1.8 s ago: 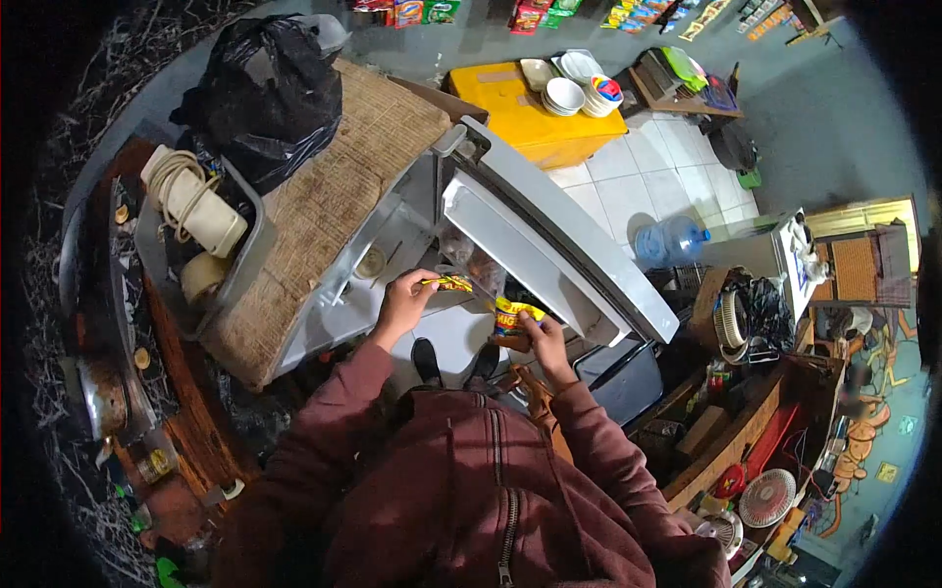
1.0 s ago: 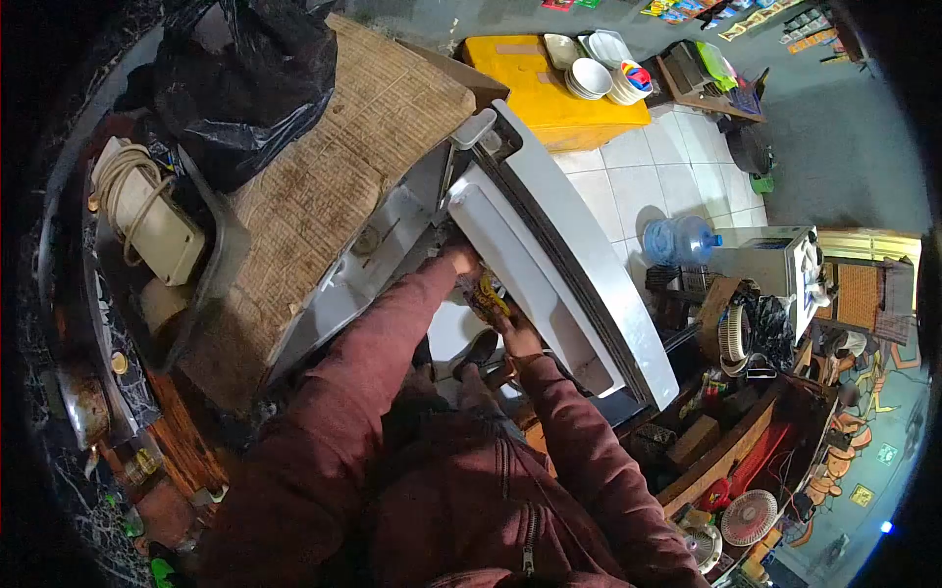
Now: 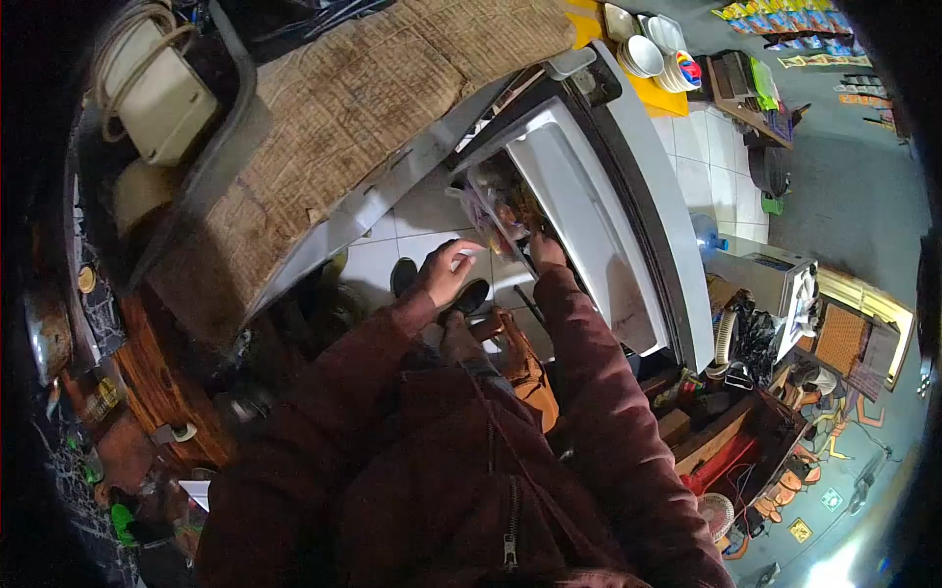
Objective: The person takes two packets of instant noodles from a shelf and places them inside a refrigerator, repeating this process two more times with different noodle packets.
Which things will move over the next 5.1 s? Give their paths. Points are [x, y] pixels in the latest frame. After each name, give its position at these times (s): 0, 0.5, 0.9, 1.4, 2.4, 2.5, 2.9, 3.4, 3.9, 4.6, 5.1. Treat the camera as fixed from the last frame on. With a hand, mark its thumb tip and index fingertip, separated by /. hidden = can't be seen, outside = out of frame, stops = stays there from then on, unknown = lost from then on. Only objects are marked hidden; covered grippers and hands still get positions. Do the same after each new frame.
grey refrigerator door: [603, 220] [603, 220] [590, 216] [538, 222] [438, 166] [426, 170] [387, 148] [387, 148] [387, 148] hidden hidden
left hand: [472, 259]/[476, 247] [460, 277]/[464, 262] [549, 277]/[555, 255] [586, 333]/[590, 307] [487, 440]/[502, 419] [492, 432]/[511, 412] [645, 363]/[670, 335] [645, 245]/[656, 233] [749, 146]/[748, 143] [822, 211]/[818, 212] [829, 158]/[829, 157]
right hand: [527, 215]/[540, 224] [512, 300]/[518, 277] [656, 316]/[671, 289] [615, 361]/[623, 338] [567, 387]/[569, 369] [582, 383]/[585, 363] [677, 354]/[678, 336] [722, 253]/[719, 235] [780, 233]/[781, 220] [810, 263]/[810, 256] [832, 199]/[831, 192]

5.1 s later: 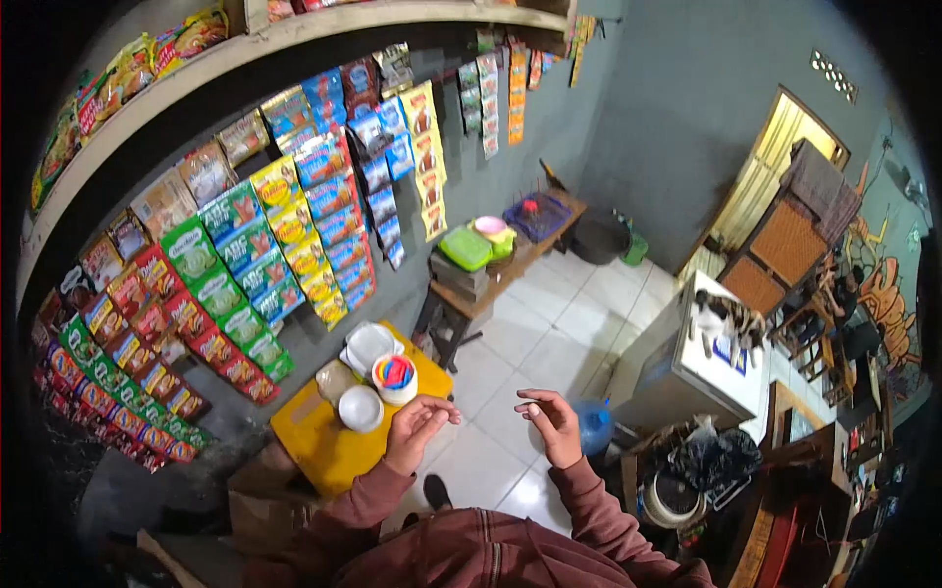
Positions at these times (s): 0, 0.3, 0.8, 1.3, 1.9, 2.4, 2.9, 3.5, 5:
left hand: [444, 415]/[449, 407] [419, 324]/[424, 316] [466, 223]/[469, 220] [505, 132]/[508, 123] [526, 54]/[528, 44] outside outside outside outside
right hand: [529, 407]/[526, 394] [483, 313]/[480, 298] [550, 207]/[546, 194] [579, 96]/[576, 86] [561, 17]/[561, 8] outside outside [507, 2]/outside outside

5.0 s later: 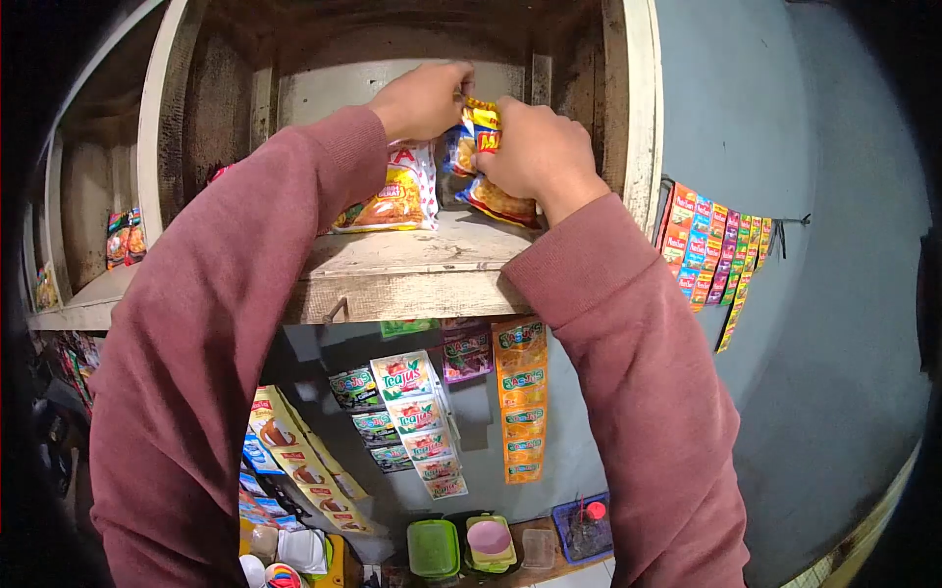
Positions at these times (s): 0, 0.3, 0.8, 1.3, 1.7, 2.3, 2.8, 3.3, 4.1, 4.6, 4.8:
yellow and blue Migelas noodle packet with red edge: [468, 140] [444, 99] [115, 247] [188, 568] outside outside hidden hidden hidden hidden hidden
yellow and blue Migelas noodle packet: [497, 176] [485, 159] [530, 145] [361, 563] [295, 582] outside outside hidden hidden hidden hidden
left hand: [461, 98]/[465, 87] [424, 57]/[427, 50] [125, 144]/[134, 134] [151, 544]/[154, 535] outside/[224, 584] outside unknown
right hand: [482, 168]/[510, 134] [472, 127]/[506, 104] [576, 78]/[567, 60] [349, 555]/[352, 536] [276, 556]/[273, 561] outside outside unknown

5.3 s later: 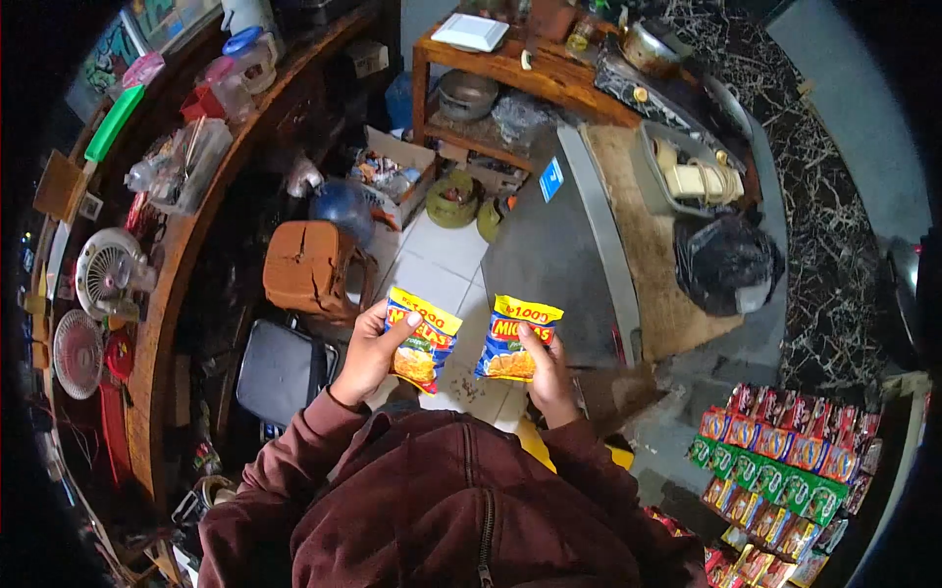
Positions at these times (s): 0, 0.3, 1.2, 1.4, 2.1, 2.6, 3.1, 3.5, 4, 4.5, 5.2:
grey refrigerator door: [556, 257] [556, 257] [556, 257] [556, 257] [566, 309] [569, 301] [570, 297] [568, 286] [538, 298] [513, 335] [516, 363]
yellow and blue Migelas noodle packet with red edge: [419, 340] [368, 209] [513, 98] [527, 93] [541, 95] [518, 92] [529, 79] [534, 85] [538, 108] [539, 159] [535, 234]
yellow and blue Migelas noodle packet: [517, 338] [492, 218] [568, 143] [571, 149] [561, 153] [562, 155] [571, 159] [572, 157] [534, 175] [477, 283] [466, 355]
left hand: [416, 314]/[422, 313] [369, 191]/[377, 194] [510, 92]/[514, 102] [528, 88]/[530, 99] [555, 92]/[552, 103] [522, 81]/[523, 92] [535, 69]/[537, 80] [544, 75]/[546, 86] [553, 102]/[550, 114] [560, 154]/[554, 166] [532, 230]/[539, 233]
right hand: [524, 326]/[514, 320] [503, 202]/[492, 202] [586, 133]/[567, 140] [587, 142]/[569, 150] [566, 147]/[575, 152] [570, 147]/[579, 153] [585, 150]/[578, 166] [587, 145]/[576, 169] [555, 177]/[541, 178] [495, 301]/[497, 291] [478, 367]/[480, 357]

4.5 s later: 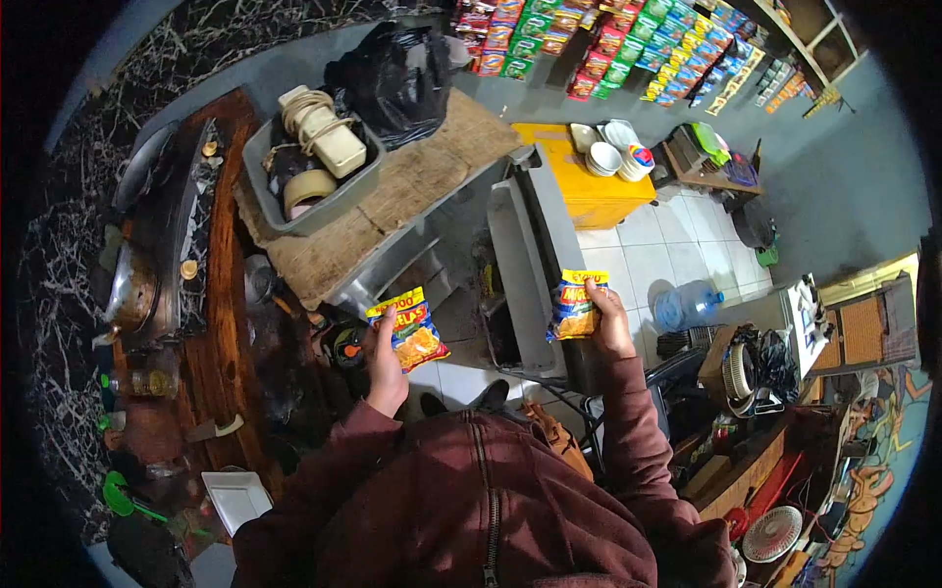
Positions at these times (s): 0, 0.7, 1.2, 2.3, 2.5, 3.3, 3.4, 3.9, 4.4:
grey refrigerator door: [540, 265] [572, 248] [583, 258] [583, 258] [583, 258] [585, 246] [586, 245] [565, 261] [529, 261]
yellow and blue Migelas noodle packet with red edge: [409, 328] [494, 286] [504, 290] [521, 280] [521, 280] hidden hidden hidden hidden
yellow and blue Migelas noodle packet: [578, 304] [626, 280] [550, 323] [540, 330] [543, 316] hidden hidden hidden hidden
left hand: [386, 310]/[396, 310] [489, 291]/[482, 285] [497, 293]/[495, 288] [506, 313]/[510, 298] [495, 328]/[499, 315] [540, 284]/[542, 269] [558, 272]/[559, 255] [585, 286]/[589, 269] [554, 306]/[558, 288]
right hand: [590, 281]/[570, 287] [633, 266]/[616, 271] [555, 318]/[548, 321] [544, 332]/[548, 330] [547, 322]/[554, 317] [588, 291]/[593, 262] [606, 282]/[612, 252] [626, 303]/[633, 275] [580, 316]/[582, 289]

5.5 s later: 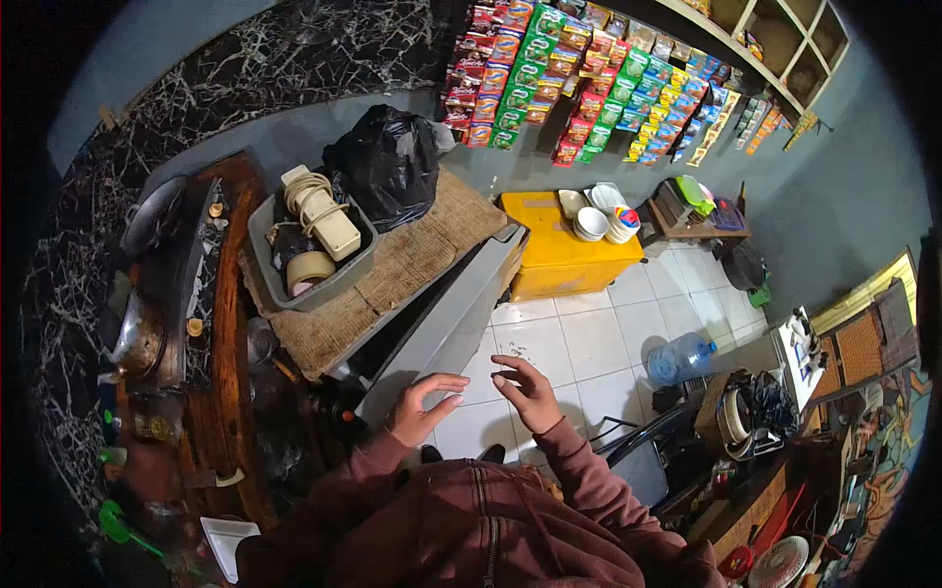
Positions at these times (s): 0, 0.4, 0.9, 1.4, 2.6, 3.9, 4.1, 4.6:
left hand: [460, 399]/[464, 384] [420, 443]/[447, 419] [549, 386]/[561, 366] [597, 310]/[603, 301] [695, 291]/[697, 291] [737, 205]/[738, 205] [750, 206]/[751, 206] [746, 179]/[745, 178]
right hand: [495, 383]/[494, 358] [510, 410]/[502, 390] [602, 376]/[594, 362] [622, 321]/[614, 313] [724, 318]/[716, 318] [770, 229]/[765, 229] [776, 233]/[772, 233] [781, 196]/[777, 196]

